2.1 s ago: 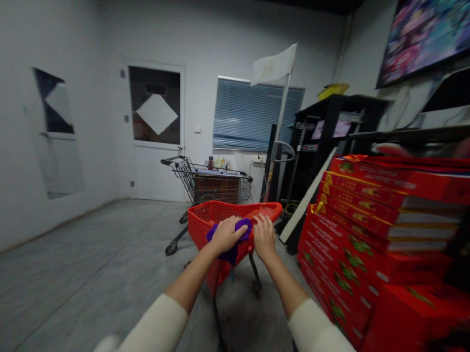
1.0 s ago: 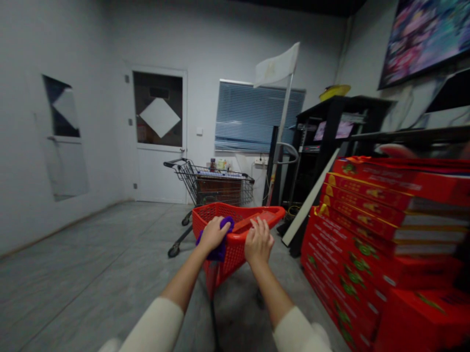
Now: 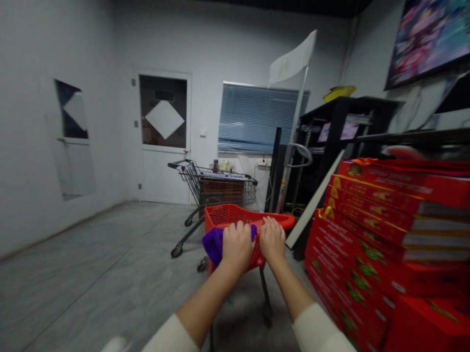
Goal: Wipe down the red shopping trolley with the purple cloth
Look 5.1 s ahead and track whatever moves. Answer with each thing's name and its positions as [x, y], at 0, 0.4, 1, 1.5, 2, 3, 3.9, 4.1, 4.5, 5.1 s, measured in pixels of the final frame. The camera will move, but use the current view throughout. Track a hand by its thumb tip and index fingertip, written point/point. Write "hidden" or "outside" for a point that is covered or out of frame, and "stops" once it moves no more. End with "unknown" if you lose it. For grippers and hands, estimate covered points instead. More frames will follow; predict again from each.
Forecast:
purple cloth: [220, 243] [212, 243] [211, 239] [202, 234] [194, 229] [222, 233] [215, 229] [213, 230] [214, 230] [219, 230]
left hand: [251, 236]/[245, 232] [223, 223]/[217, 221] [244, 226]/[235, 218] [225, 219]/[220, 211] [219, 216]/[215, 210] [246, 224]/[243, 217] [235, 217]/[232, 212] [237, 217]/[233, 213] [232, 217]/[230, 212] [238, 219]/[236, 214]
right hand: [264, 226]/[264, 218] [263, 227]/[260, 219] [257, 231]/[257, 221] [260, 232]/[259, 222] [259, 231]/[255, 224] [256, 231]/[253, 225] [257, 234]/[256, 226] [251, 234]/[251, 227] [264, 239]/[259, 231] [256, 238]/[252, 231]

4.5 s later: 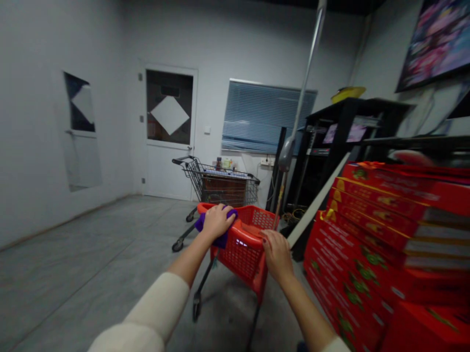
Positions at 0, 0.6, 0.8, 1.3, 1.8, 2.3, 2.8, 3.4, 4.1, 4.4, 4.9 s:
red shopping trolley: [244, 243] [247, 244] [250, 244] [253, 245] [252, 245] [256, 245] [256, 248] [256, 248] [254, 252] [254, 250] [252, 248]
purple cloth: [216, 227] [221, 227] [219, 228] [223, 230] [228, 240] [225, 242] [219, 241] [203, 235] [206, 238] [209, 240] [208, 234]
left hand: [234, 214]/[232, 210] [240, 217]/[238, 212] [237, 215]/[235, 210] [240, 219]/[238, 213] [246, 226]/[244, 219] [245, 228]/[243, 222] [241, 228]/[239, 223] [228, 228]/[226, 219] [220, 245]/[226, 234] [231, 246]/[238, 236] [233, 229]/[235, 224]
right hand: [265, 238]/[261, 230] [258, 237]/[253, 230] [256, 236]/[252, 229] [257, 237]/[252, 230] [257, 238]/[253, 230] [249, 242]/[252, 227] [257, 240]/[256, 233] [239, 236]/[240, 232] [235, 240]/[231, 229] [253, 242]/[246, 237] [253, 243]/[249, 242]

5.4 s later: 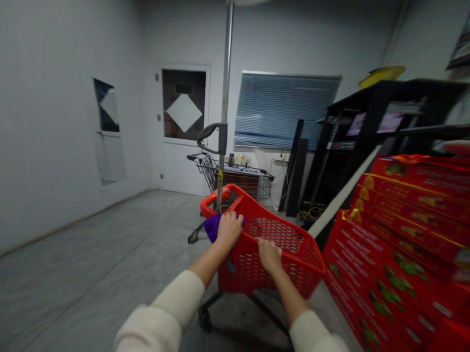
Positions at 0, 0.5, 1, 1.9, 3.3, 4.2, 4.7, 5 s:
red shopping trolley: [263, 244] [262, 245] [261, 244] [259, 247] [253, 246] [252, 243] [249, 243] [248, 241]
purple cloth: [217, 227] [219, 229] [218, 231] [214, 234] [225, 242] [237, 248] [241, 252] [231, 243]
left hand: [242, 224]/[240, 220] [245, 229]/[242, 223] [245, 231]/[242, 224] [240, 232]/[239, 224] [247, 239]/[246, 232] [257, 244]/[254, 238] [264, 250]/[261, 242] [251, 241]/[249, 234]
right hand: [260, 240]/[255, 239] [261, 242]/[257, 240] [261, 248]/[259, 237] [260, 262]/[258, 243] [254, 264]/[257, 244] [269, 270]/[272, 252] [265, 270]/[269, 250] [270, 271]/[271, 253]

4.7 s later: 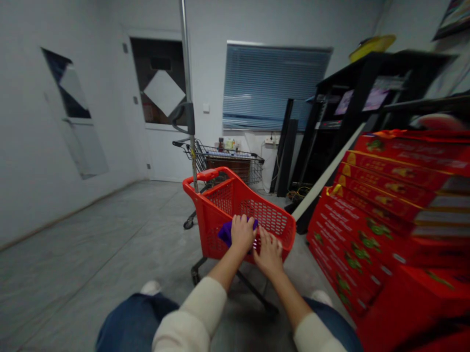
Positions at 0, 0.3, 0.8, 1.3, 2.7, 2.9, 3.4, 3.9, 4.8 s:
red shopping trolley: [241, 223] [240, 221] [238, 220] [237, 219] [233, 217] [235, 218] stops
purple cloth: [234, 232] [224, 225] [236, 231] [231, 230] [230, 230] [231, 232] [234, 235] [222, 228] [220, 228]
left hand: [255, 228]/[252, 221] [243, 221]/[241, 216] [254, 228]/[251, 221] [251, 226]/[250, 220] [243, 226]/[242, 219] [243, 228]/[243, 220] [247, 236]/[247, 228] [233, 220]/[233, 214] [230, 220]/[232, 214]
right hand: [257, 245]/[260, 228] [261, 246]/[262, 230] [256, 246]/[258, 230] [254, 246]/[260, 228] [260, 242]/[258, 240] [261, 245]/[258, 244] [259, 239]/[257, 238] [254, 241]/[254, 240] [249, 244]/[249, 242]

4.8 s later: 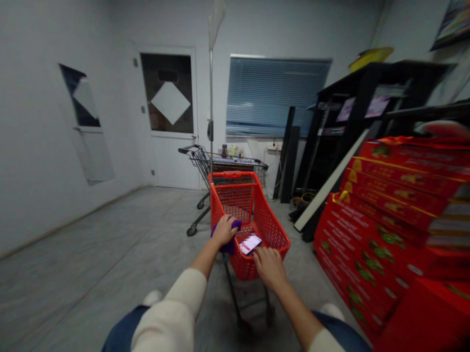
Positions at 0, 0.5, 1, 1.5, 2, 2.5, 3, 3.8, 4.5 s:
red shopping trolley: [244, 224] [244, 223] [246, 224] [246, 222] [246, 221] [246, 219] [248, 221] [254, 221] [255, 223]
purple cloth: [226, 236] [229, 249] [225, 241] [216, 249] [222, 256] [214, 251] [217, 247] [216, 243] [213, 247]
left hand: [236, 228]/[238, 221] [239, 245]/[242, 235] [231, 232]/[234, 224] [227, 242]/[228, 234] [243, 248]/[243, 238] [233, 243]/[232, 233] [230, 239]/[230, 231] [231, 235]/[230, 230] [227, 237]/[227, 233]
right hand: [256, 252]/[256, 251] [261, 253]/[261, 247] [258, 252]/[260, 250] [255, 246]/[255, 249] [257, 247]/[255, 249] [253, 246]/[251, 247] [252, 248]/[251, 247] [256, 247]/[253, 240] [252, 246]/[249, 241]

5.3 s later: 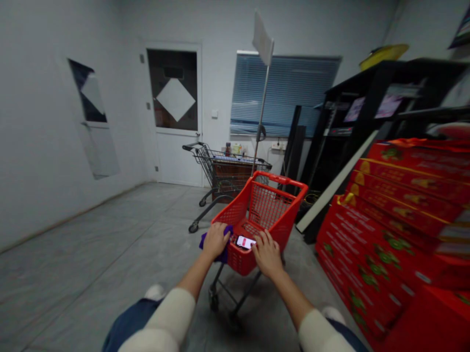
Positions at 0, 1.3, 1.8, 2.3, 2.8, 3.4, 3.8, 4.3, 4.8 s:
red shopping trolley: [259, 223] [270, 228] [266, 229] [266, 232] [269, 232] [270, 232] [270, 232] [270, 231] [263, 232]
purple cloth: [216, 243] [217, 251] [214, 246] [205, 243] [214, 242] [225, 239] [215, 241] [220, 239] [222, 238]
left hand: [229, 232]/[229, 228] [228, 238]/[228, 235] [234, 230]/[230, 227] [218, 226]/[215, 225] [228, 227]/[225, 223] [240, 227]/[237, 224] [233, 224]/[229, 223] [234, 226]/[230, 223] [238, 225]/[234, 221]
right hand: [254, 243]/[254, 237] [262, 230]/[263, 225] [250, 229]/[251, 224] [259, 226]/[258, 221] [261, 227]/[260, 222] [261, 228]/[260, 223] [261, 227]/[260, 223] [260, 228]/[259, 224] [254, 227]/[252, 222]

